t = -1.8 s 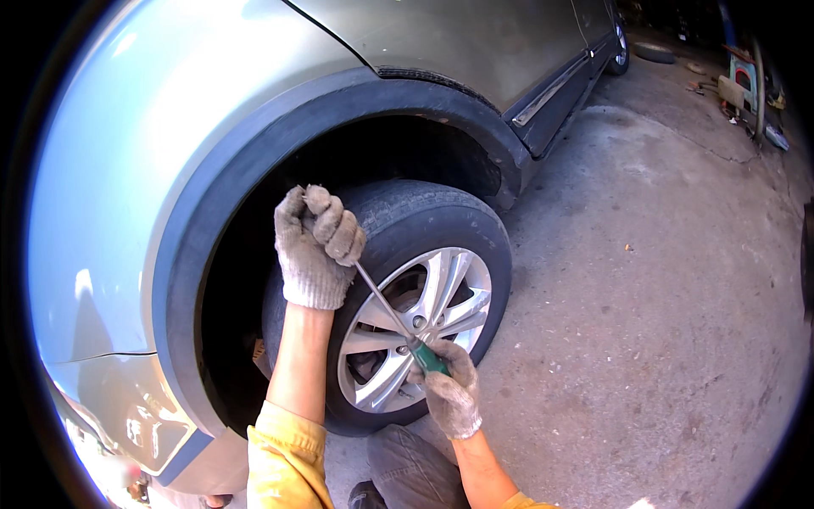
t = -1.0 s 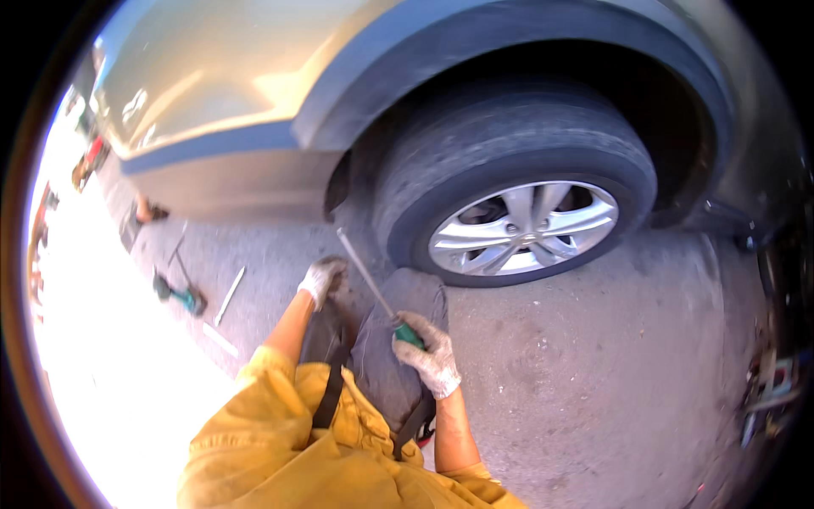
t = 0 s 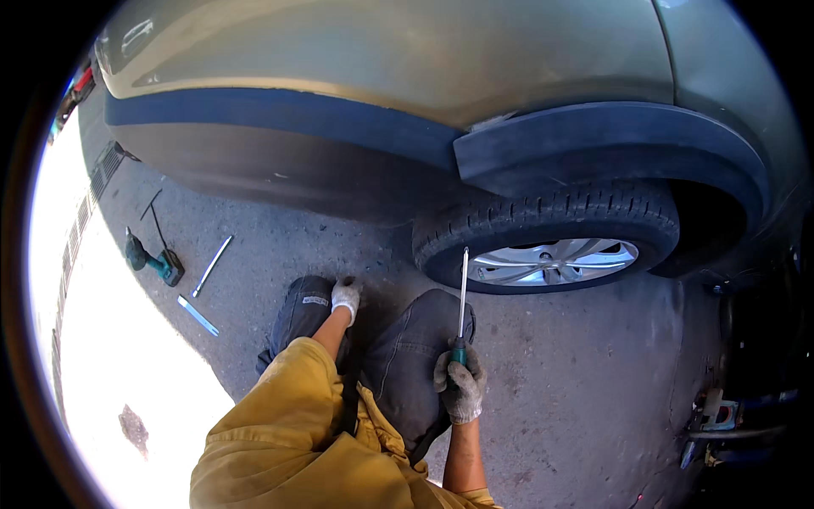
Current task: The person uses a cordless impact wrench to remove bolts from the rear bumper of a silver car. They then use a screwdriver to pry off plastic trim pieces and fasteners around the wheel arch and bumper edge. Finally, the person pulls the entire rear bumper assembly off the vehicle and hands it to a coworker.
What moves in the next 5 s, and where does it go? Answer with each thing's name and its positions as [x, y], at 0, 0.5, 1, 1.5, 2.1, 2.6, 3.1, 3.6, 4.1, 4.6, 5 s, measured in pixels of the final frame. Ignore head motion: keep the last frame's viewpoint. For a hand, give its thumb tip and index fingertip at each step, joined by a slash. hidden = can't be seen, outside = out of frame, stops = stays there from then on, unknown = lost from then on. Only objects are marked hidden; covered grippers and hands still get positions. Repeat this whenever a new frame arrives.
green-handled screwdriver: [462, 318] [465, 324] [485, 330] hidden hidden hidden hidden hidden hidden hidden hidden
flat metal pry tool: [198, 316] [198, 316] [198, 316] [198, 316] [198, 316] [198, 316] [198, 316] [196, 321] [194, 339] [280, 367] [744, 333]
dark plastic wheel arch trim: [623, 137] [623, 137] [623, 137] [691, 203] [704, 231] [721, 238] [681, 177] [694, 182] [657, 154] [661, 111] [688, 122]
left hand: [342, 278]/[342, 274] [417, 221]/[427, 155] [561, 153]/[542, 107] [527, 223]/[552, 141] [536, 319]/[571, 259] [545, 316]/[573, 276] [346, 285]/[350, 277] [206, 333]/[205, 339] [210, 350]/[213, 355] [398, 351]/[419, 332] [610, 125]/[626, 67]
right hand: [448, 365]/[444, 338] [462, 358]/[447, 336] [478, 344]/[470, 334] [455, 373]/[459, 374] [704, 226]/[667, 191] [717, 216]/[671, 196] [696, 165]/[650, 147] [693, 176]/[658, 160] [614, 184]/[603, 177] [452, 340]/[441, 292] [764, 340]/[732, 260]

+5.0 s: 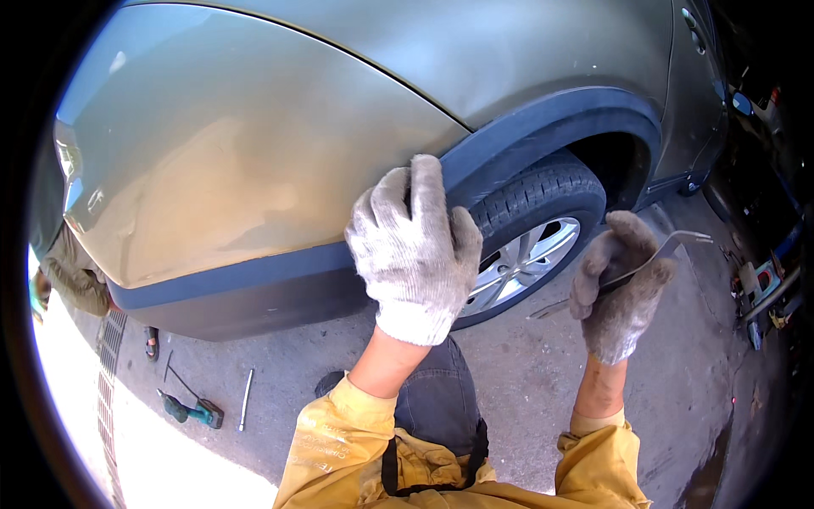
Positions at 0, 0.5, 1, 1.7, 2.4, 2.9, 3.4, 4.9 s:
flat metal pry tool: [630, 274] [588, 37] outside [516, 81] [550, 49] [572, 25] [578, 47] hidden
dark plastic wheel arch trim: [528, 131] [554, 124] [576, 128] [583, 136] [580, 133] [583, 122] [574, 141] [582, 176]
left hand: [443, 206]/[429, 165] [472, 169]/[452, 179] [505, 186]/[486, 192] [501, 220]/[491, 197] [501, 219]/[493, 202] [494, 212]/[488, 190] [467, 217]/[466, 194] [529, 290]/[508, 222]

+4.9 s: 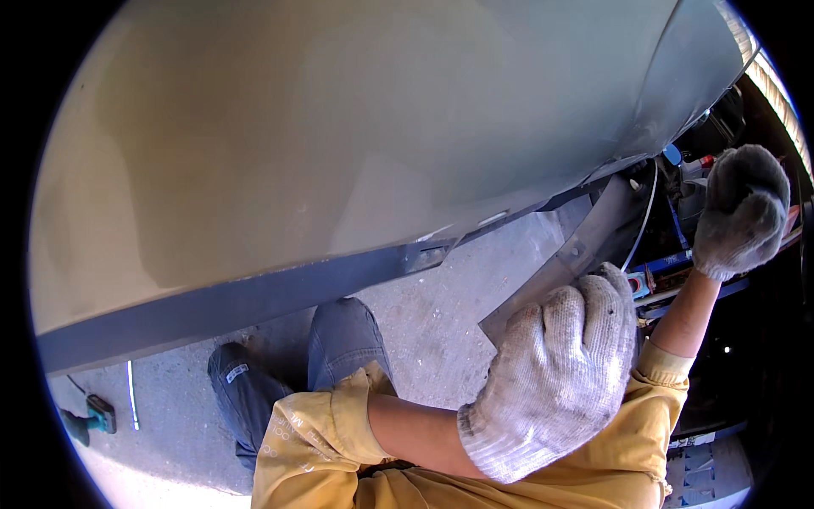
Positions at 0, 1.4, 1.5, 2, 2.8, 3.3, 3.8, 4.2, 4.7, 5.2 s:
flat metal pry tool: hidden [368, 318] [370, 317] hidden hidden hidden hidden hidden [402, 400] [405, 409]
dark plastic wheel arch trim: [608, 229] [509, 164] [532, 172] [579, 194] [514, 166] [442, 88] [449, 93] [466, 111] [426, 135] [512, 49]
left hand: [595, 335]/[596, 278] [418, 280]/[418, 252] [419, 287]/[413, 259] [438, 296]/[421, 282] [428, 262]/[401, 215] [364, 237]/[336, 165] [358, 212]/[356, 175] [385, 219]/[353, 185] [376, 226]/[345, 173] [414, 225]/[410, 275]
right hand: [717, 171]/[744, 158] [412, 211]/[396, 202] [417, 208]/[400, 199] [454, 185]/[442, 174] [399, 336]/[402, 335] [385, 408]/[390, 406] [403, 297]/[421, 269] [417, 240]/[427, 216] [383, 417]/[387, 414] [362, 418]/[368, 406]

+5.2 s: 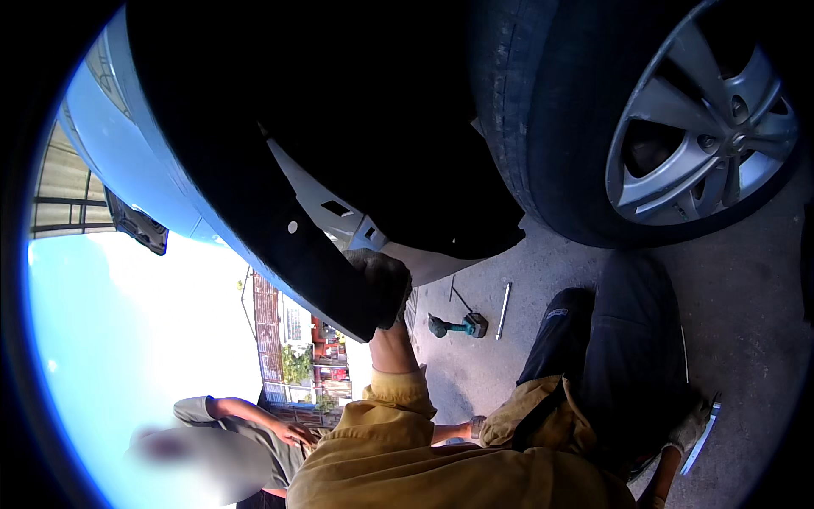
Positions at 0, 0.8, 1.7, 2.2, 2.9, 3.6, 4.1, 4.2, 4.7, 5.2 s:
dark plastic wheel arch trim: [229, 191] [206, 225] [266, 263] [247, 265] [228, 292] [221, 284] [230, 273] [228, 278] [228, 209] [188, 246]
left hand: [324, 286]/[335, 313] [311, 284]/[312, 303] [322, 276]/[335, 303] [312, 297]/[313, 313] [302, 310]/[305, 330] [307, 321]/[319, 342] [312, 305]/[331, 320] [315, 305]/[335, 319] [354, 275]/[395, 233] [351, 297]/[384, 256]
right hand: [686, 406]/[703, 395] [708, 389]/[719, 374] [494, 265]/[493, 231] [475, 241]/[497, 204] [518, 209]/[512, 185] [555, 172]/[529, 164] [539, 203]/[529, 206] [532, 215]/[531, 212] [472, 264]/[477, 228] [483, 217]/[469, 202]

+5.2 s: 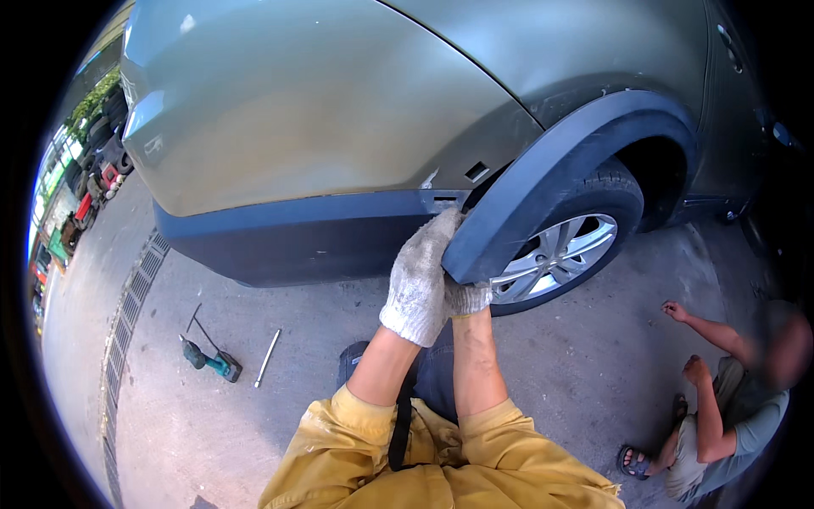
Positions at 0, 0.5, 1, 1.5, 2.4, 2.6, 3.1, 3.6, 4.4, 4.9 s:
silver rear bumper: [312, 153] [312, 153] [312, 153] [286, 117] [289, 119] [270, 129] [304, 130] [300, 139] [261, 141] [325, 144]
left hand: [445, 219]/[462, 213] [468, 213]/[477, 213] [396, 217]/[406, 200] unknown
right hand: [472, 234]/[455, 223] [484, 214]/[467, 207] [530, 206]/[492, 182] [461, 216]/[492, 190] [465, 235]/[490, 202] [452, 237]/[487, 204] [449, 262]/[489, 223] [455, 248]/[474, 217] [463, 240]/[483, 219] [537, 233]/[511, 213]

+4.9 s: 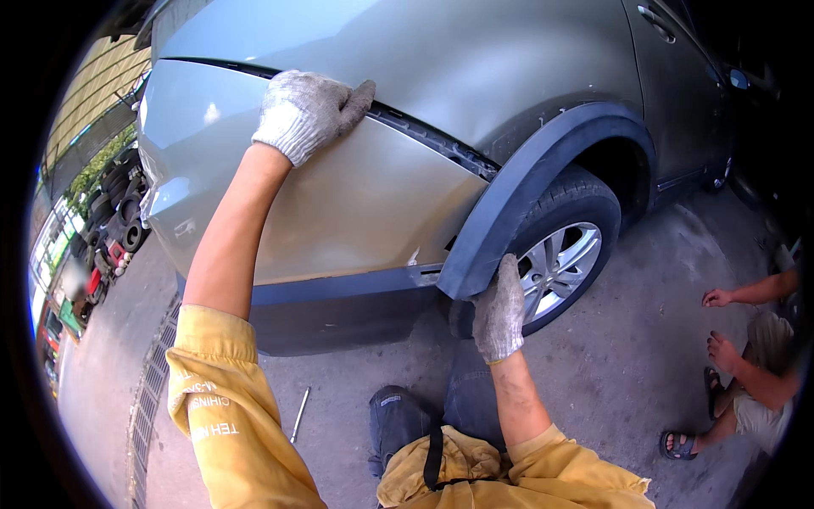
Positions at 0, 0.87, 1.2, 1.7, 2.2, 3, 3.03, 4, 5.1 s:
silver rear bumper: [318, 216] [238, 207] [203, 183] [246, 217] [222, 208] [149, 142] [149, 144] [145, 156] [148, 150]
left hand: [371, 85]/[331, 112] [395, 93]/[371, 114] [416, 121]/[400, 144] [275, 323]/[291, 325] [146, 387]/[165, 395] [159, 143]/[160, 139] [160, 146]/[162, 141] [194, 129]/[199, 144] [170, 135]/[172, 146]
right hand: [509, 255]/[485, 244] [404, 125]/[418, 128] [424, 163]/[435, 149] [444, 208]/[462, 195] [416, 203]/[438, 187] [338, 177]/[376, 184] [335, 175]/[374, 184] [366, 178]/[398, 178] [306, 191]/[332, 183]

